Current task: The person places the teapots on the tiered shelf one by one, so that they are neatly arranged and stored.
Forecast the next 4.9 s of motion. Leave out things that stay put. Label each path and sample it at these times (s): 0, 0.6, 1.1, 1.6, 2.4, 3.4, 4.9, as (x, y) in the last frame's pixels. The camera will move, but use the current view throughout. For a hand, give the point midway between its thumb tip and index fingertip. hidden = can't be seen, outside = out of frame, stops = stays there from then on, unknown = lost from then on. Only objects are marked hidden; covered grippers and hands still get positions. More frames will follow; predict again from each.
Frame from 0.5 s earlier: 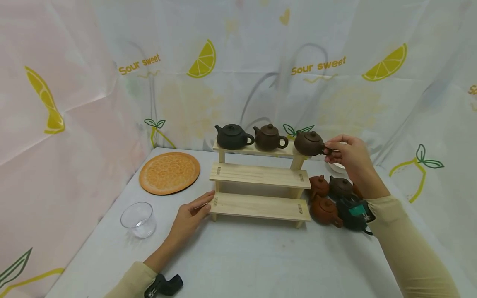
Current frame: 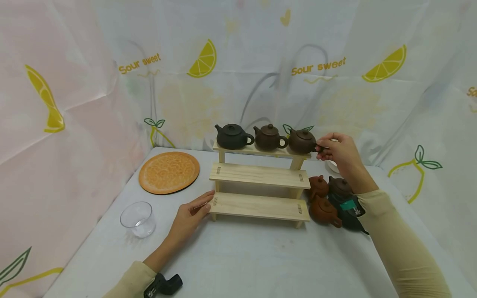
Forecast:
right hand: (314, 141) (310, 141) (311, 141) (323, 143) (351, 167) (369, 194) (403, 218)

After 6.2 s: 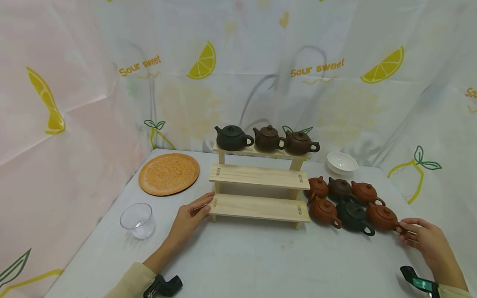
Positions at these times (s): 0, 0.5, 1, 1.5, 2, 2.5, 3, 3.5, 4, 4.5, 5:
reddish-brown clay teapot: (382, 218) (384, 217) (383, 217) (382, 218) (383, 218) (387, 214) (387, 207) (382, 199) (374, 191) (365, 185) (349, 179)

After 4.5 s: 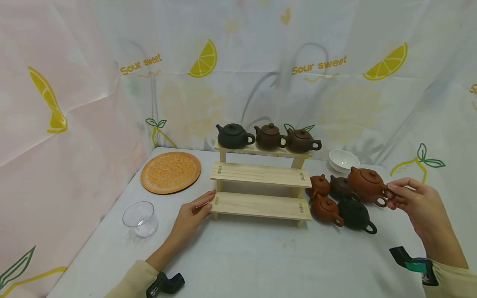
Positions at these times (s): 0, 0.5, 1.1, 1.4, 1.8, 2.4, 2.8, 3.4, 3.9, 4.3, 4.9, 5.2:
reddish-brown clay teapot: (367, 183) (351, 177) (327, 172) (313, 171) (295, 170) (278, 169) (263, 168) (245, 169) (237, 167) (233, 166) (229, 164) (228, 165)
right hand: (386, 185) (372, 180) (347, 174) (332, 172) (312, 170) (293, 169) (277, 167) (257, 168) (248, 167) (243, 166) (238, 165) (238, 165)

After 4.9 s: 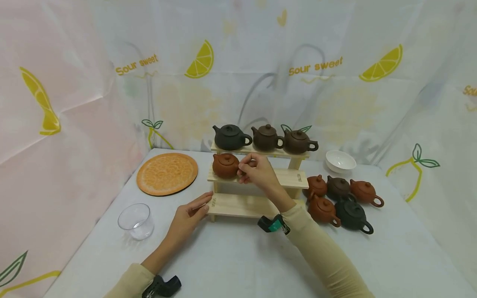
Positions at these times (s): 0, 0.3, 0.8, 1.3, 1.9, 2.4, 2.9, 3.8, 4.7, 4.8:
right hand: (235, 166) (235, 166) (236, 167) (240, 169) (255, 174) (287, 181) (318, 186) (357, 201) (368, 219) (365, 220)

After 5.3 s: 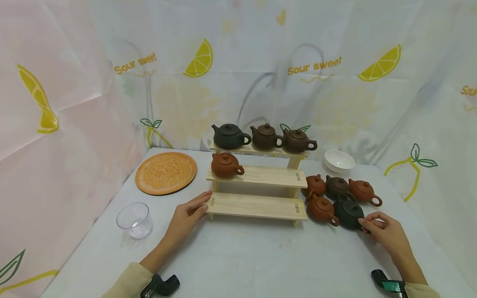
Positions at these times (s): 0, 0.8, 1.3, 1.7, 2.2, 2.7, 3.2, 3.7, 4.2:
dark green clay teapot: (349, 214) (350, 214) (351, 215) (352, 214) (352, 212) (353, 211) (352, 210) (351, 202) (344, 193)
right hand: (359, 221) (361, 223) (363, 223) (365, 222) (366, 221) (366, 219) (366, 218) (365, 210) (358, 200)

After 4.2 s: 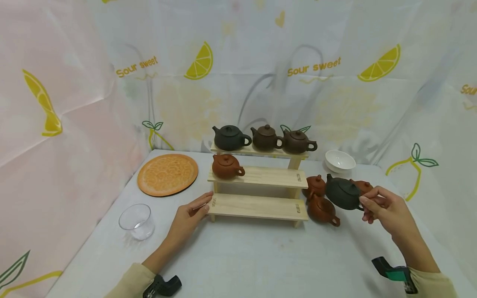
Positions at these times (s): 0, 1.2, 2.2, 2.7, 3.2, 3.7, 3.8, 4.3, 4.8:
dark green clay teapot: (344, 193) (310, 179) (286, 171) (278, 168) (268, 168) (263, 169) (262, 169) stops
right hand: (359, 200) (325, 182) (301, 173) (291, 169) (281, 169) (275, 170) (274, 171) (271, 172) (288, 171)

